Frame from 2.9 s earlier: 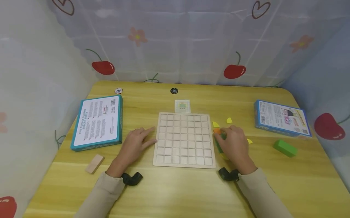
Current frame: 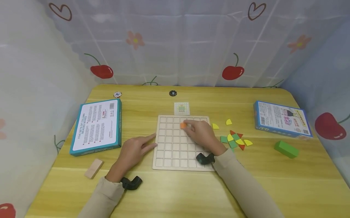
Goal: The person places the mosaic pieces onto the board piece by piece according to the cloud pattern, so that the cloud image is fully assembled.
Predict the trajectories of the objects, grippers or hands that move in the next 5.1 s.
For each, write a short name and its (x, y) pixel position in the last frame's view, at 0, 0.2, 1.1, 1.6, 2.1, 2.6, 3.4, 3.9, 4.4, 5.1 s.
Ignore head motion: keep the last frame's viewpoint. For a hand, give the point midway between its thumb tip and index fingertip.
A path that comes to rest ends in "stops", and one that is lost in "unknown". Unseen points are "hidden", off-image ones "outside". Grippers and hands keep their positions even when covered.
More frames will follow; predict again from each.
yellow quarter-circle tile: (215, 127) (215, 127) (215, 127) (215, 126) (215, 126) (201, 127) (190, 126) stops
right hand: (184, 125) (185, 124) (219, 125) (216, 127) (216, 127) (202, 129) (191, 126) (193, 126) (222, 121) (231, 123)

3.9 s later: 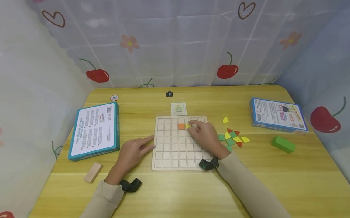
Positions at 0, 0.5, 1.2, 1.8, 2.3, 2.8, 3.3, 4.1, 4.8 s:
yellow quarter-circle tile: (225, 120) (225, 120) (226, 119) (223, 120) (222, 121) (214, 123) (201, 130) (197, 132) (196, 133)
right hand: (190, 126) (218, 120) (228, 122) (226, 122) (224, 121) (216, 125) (203, 134) (198, 135) (203, 133)

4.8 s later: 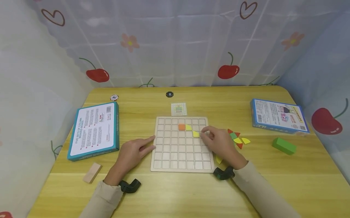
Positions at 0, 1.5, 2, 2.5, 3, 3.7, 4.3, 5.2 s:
yellow quarter-circle tile: (218, 160) (218, 156) (200, 149) (196, 141) stops
right hand: (203, 134) (218, 158) (202, 152) (198, 144) (197, 143) (199, 141) (236, 138) (247, 141)

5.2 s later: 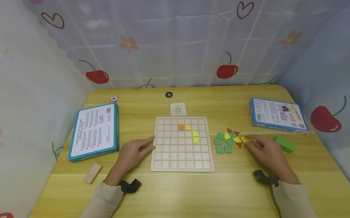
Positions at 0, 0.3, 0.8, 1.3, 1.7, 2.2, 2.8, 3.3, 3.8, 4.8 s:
yellow quarter-circle tile: (246, 139) (245, 139) (244, 138) (210, 131) (180, 124) (174, 127) stops
right hand: (246, 141) (247, 140) (244, 139) (211, 132) (181, 125) (175, 127) (175, 127) (193, 130) (234, 136) (240, 140)

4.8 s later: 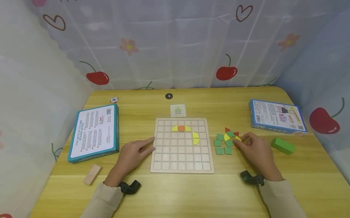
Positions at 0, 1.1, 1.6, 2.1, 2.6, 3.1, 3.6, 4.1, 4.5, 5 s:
yellow quarter-circle tile: (238, 139) (238, 137) (197, 139) (168, 136) stops
right hand: (239, 141) (240, 139) (200, 141) (171, 137) (169, 136) (167, 136) (168, 135) (169, 134) (170, 134) (179, 139)

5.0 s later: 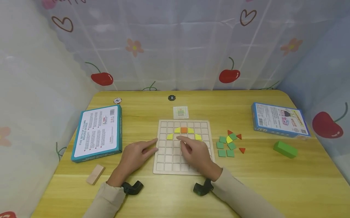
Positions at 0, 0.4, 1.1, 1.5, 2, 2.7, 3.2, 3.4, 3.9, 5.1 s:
yellow quarter-circle tile: (229, 140) (229, 140) (229, 140) (229, 139) (227, 135) (229, 137) (211, 138) (190, 146) (169, 146) (170, 146)
right hand: (181, 141) (210, 143) (232, 139) (231, 139) (228, 136) (231, 138) (212, 141) (191, 148) (170, 146) (169, 147)

